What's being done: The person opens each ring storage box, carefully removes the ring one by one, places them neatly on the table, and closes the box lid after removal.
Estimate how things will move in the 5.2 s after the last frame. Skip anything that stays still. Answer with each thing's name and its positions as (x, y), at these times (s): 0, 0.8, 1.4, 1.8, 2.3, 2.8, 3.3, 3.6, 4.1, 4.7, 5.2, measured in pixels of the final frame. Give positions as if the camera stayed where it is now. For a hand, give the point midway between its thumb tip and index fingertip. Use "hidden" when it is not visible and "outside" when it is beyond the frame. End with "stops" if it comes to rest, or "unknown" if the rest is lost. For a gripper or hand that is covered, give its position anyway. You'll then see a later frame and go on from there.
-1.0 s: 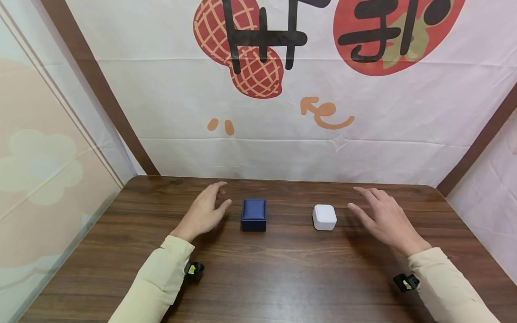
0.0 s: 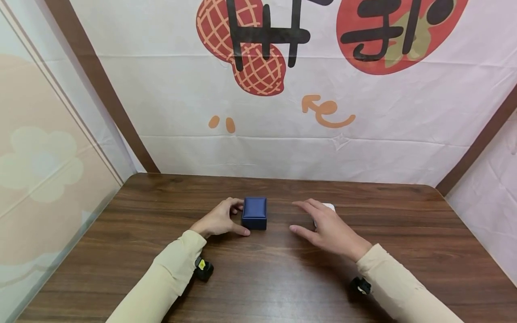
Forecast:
right hand: (280, 215) (253, 210) (252, 209) (253, 204) (253, 196) (254, 192) (254, 212) (247, 214) stops

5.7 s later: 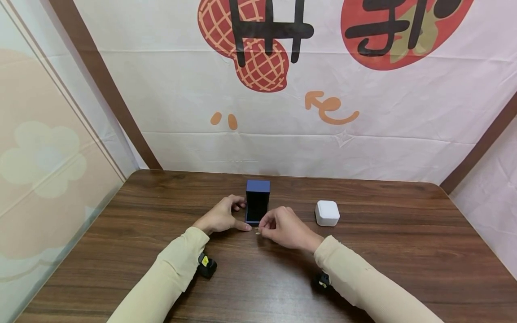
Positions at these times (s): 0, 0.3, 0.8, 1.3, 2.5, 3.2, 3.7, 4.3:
gold ring: (258, 231) (255, 241) (254, 245) (254, 250) stops
right hand: (250, 230) (249, 240) (249, 243) (248, 241) (259, 190) (257, 192) (255, 194) (256, 200)

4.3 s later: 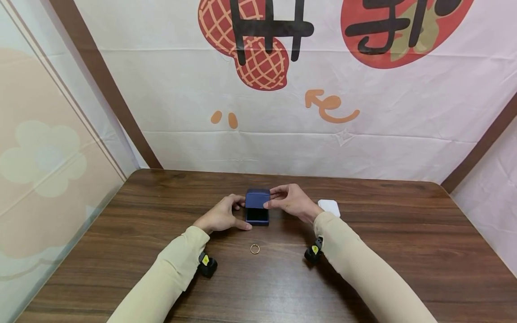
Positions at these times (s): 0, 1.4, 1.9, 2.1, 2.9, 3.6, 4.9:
left hand: (240, 214) (239, 212) (253, 194) (269, 196) (301, 207) (313, 209) (314, 200)
right hand: (256, 199) (277, 199) (320, 205) (327, 210) (319, 216) stops

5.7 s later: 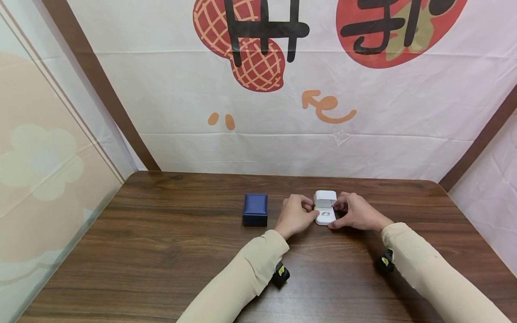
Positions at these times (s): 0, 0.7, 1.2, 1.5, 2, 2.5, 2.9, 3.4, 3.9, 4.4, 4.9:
thin silver ring: (326, 214) (326, 214) (327, 214) (326, 213) (329, 215) (335, 248) (336, 258) stops
left hand: (305, 208) (315, 212) (316, 212) (315, 211) (319, 214) (324, 246) (325, 255) (325, 254) (323, 249) (311, 213) (308, 197)

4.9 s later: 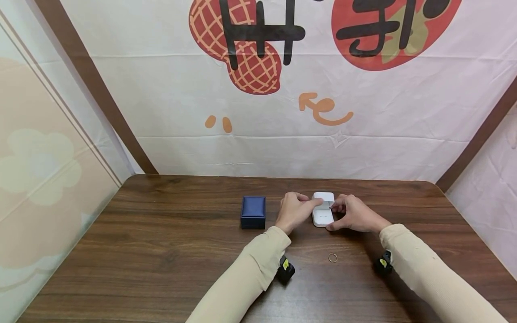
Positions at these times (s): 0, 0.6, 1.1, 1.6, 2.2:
left hand: (306, 200) (311, 201) (310, 205) (309, 214) (308, 213)

